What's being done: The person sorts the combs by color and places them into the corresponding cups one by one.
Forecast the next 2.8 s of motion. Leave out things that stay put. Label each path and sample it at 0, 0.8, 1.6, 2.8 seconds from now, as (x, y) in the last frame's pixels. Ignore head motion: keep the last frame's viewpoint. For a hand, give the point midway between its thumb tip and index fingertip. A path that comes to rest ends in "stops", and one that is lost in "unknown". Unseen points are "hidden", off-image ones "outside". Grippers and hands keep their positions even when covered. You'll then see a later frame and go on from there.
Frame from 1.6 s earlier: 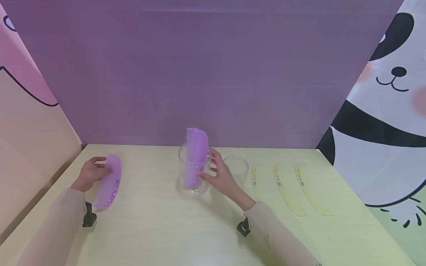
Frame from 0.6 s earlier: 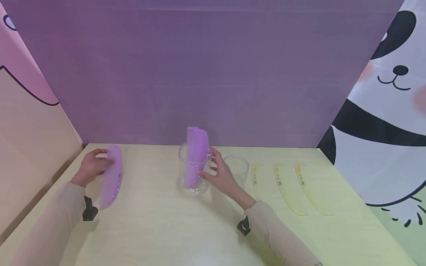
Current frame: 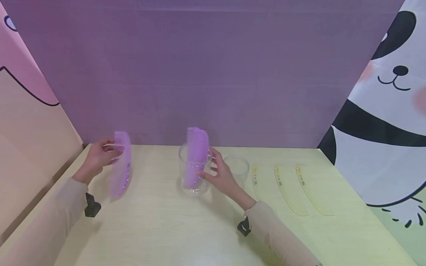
purple comb: (122, 166) (132, 147) (151, 133) (177, 108)
left hand: (132, 146) (142, 132) (160, 122) (183, 98)

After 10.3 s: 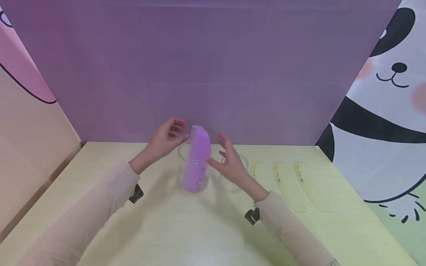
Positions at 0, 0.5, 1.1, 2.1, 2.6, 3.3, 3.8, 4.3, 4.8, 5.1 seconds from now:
left hand: (195, 131) (206, 132) (230, 142) (242, 158) (238, 160) (238, 163) unknown
right hand: (222, 145) (242, 136) (262, 139) (271, 153) (268, 162) (265, 167) stops

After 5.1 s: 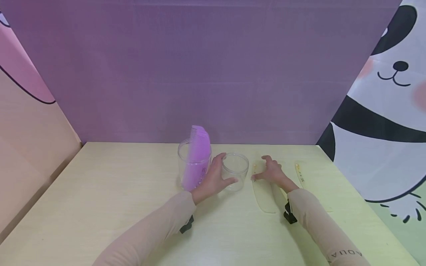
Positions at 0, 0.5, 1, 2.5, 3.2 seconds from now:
translucent yellow comb: (262, 187) (263, 187) (264, 185) (274, 147) (268, 124)
right hand: (264, 166) (268, 163) (273, 158) (288, 122) (287, 101)

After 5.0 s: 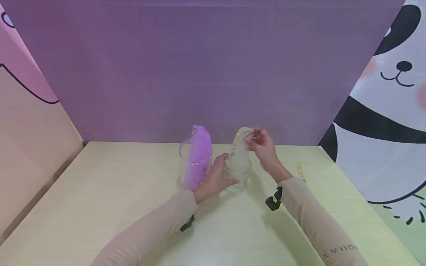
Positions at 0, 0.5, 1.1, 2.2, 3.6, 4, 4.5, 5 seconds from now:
right hand: (255, 136) (254, 138) (257, 138) (292, 149) (288, 167) (288, 167) (290, 165) (294, 161)

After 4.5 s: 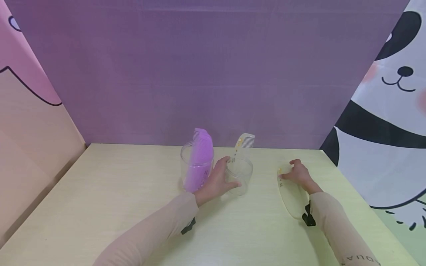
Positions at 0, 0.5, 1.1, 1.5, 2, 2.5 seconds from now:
translucent yellow comb: (290, 191) (290, 189) (292, 180) (291, 166) (287, 150) (280, 137)
right hand: (291, 169) (296, 165) (299, 154) (300, 143) (299, 128) (296, 115)

